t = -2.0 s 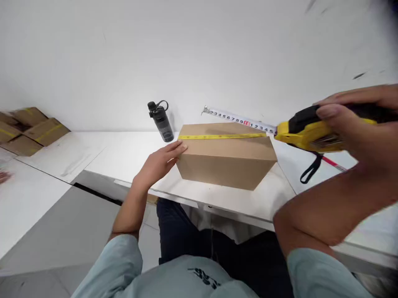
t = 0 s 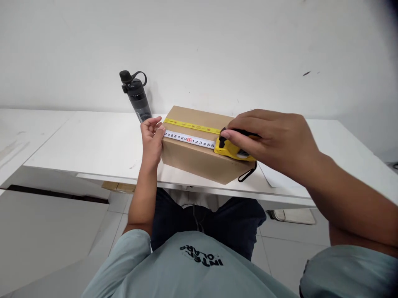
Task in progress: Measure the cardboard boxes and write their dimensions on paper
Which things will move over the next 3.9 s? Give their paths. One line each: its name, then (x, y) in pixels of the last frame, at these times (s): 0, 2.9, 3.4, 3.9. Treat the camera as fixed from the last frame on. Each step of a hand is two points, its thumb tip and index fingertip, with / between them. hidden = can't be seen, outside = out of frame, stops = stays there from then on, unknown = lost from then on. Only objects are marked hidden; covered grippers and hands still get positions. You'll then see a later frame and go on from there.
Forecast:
cardboard box with yellow tape: (206, 145) (217, 143) stops
yellow and black tape measure: (236, 145) (361, 176) hidden hidden
left hand: (163, 125)/(157, 121) (238, 124)/(217, 99) (240, 124)/(225, 99) (240, 127)/(222, 110)
right hand: (229, 131)/(226, 135) (373, 149)/(357, 153) unknown

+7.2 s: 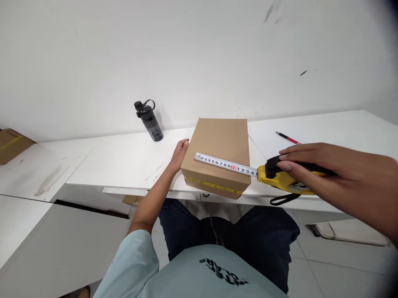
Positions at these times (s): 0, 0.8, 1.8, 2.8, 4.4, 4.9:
yellow and black tape measure: (289, 175) (256, 172) (286, 175) (270, 175) hidden hidden
right hand: (288, 164)/(279, 163) (247, 160)/(245, 164) (283, 170)/(280, 171) (265, 169)/(263, 166) unknown

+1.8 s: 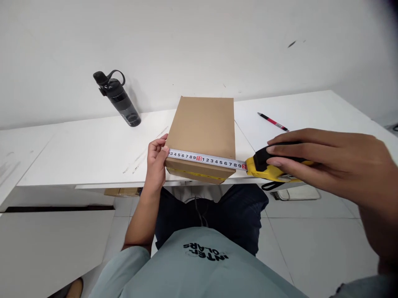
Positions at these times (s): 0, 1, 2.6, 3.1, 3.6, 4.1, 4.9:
cardboard box with yellow tape: (202, 139) (200, 140) hidden hidden (218, 97) stops
yellow and black tape measure: (275, 164) (259, 165) hidden hidden (203, 145) (208, 146) (207, 145)
right hand: (274, 158)/(269, 159) (254, 157)/(252, 155) unknown

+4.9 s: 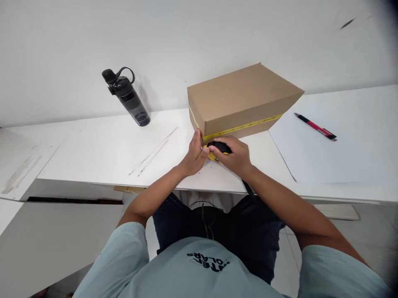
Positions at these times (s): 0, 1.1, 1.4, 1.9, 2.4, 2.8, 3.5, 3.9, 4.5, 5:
yellow and black tape measure: (218, 151) (210, 145) (208, 141) (214, 127) (207, 132) (172, 140) (172, 130) (172, 132) (176, 134) (177, 132)
red and black pen: (315, 127) (315, 127) (315, 127) (315, 127) (315, 127) (315, 127) (216, 146) (236, 154) (198, 159) (201, 128)
white sheet of paper: (326, 145) (323, 144) (323, 156) (296, 164) (279, 193) (224, 182) (210, 194) stops
left hand: (209, 151)/(205, 131) (214, 152)/(204, 141) (212, 145)/(202, 140) (216, 125)/(206, 127) (211, 131)/(204, 132) (170, 134)/(166, 141) (166, 122)/(165, 133) (167, 124)/(167, 134) (170, 125)/(169, 137) (164, 119)/(163, 122)
right hand: (207, 146)/(210, 142) (303, 117)/(314, 115) (304, 139)/(321, 134) (275, 151)/(286, 143) (257, 180)/(264, 167) (203, 174)/(209, 159) (216, 147)/(214, 138) (229, 138)/(222, 139) (209, 155)/(211, 148) (203, 139)/(206, 138)

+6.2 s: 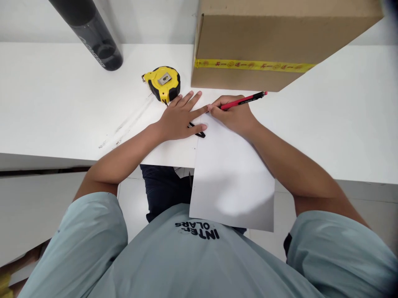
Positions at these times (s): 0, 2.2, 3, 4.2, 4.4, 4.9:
red and black pen: (239, 102) (239, 110) (242, 102) (245, 102) stops
right hand: (206, 108)/(211, 114) (206, 107)/(208, 93) (207, 108)/(212, 114) (203, 109)/(213, 116) (203, 108)/(214, 115) (205, 106)/(216, 115)

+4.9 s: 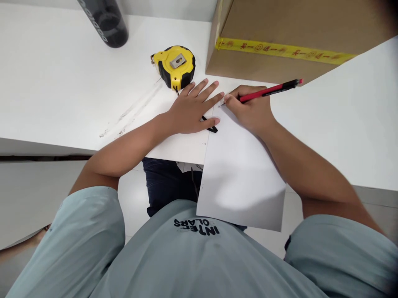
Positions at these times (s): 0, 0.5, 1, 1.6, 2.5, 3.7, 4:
cardboard box with yellow tape: (292, 37) (292, 37) (292, 37) (292, 37) (292, 37) (250, 9) outside
yellow and black tape measure: (177, 67) (177, 67) (177, 67) (177, 67) (165, 66) outside hidden
red and black pen: (264, 93) (264, 93) (260, 93) (253, 94) (315, 77) (285, 76) (269, 79)
left hand: (217, 120)/(223, 93) (219, 120)/(223, 94) (215, 120)/(221, 93) (215, 121)/(218, 95) (174, 79)/(159, 42) (117, 1)/outside unknown
right hand: (221, 96)/(232, 107) (222, 97)/(230, 107) (224, 95)/(230, 106) (225, 96)/(229, 106) (319, 42)/(368, 1) (333, 35)/(338, 2) (289, 70)/(289, 58)

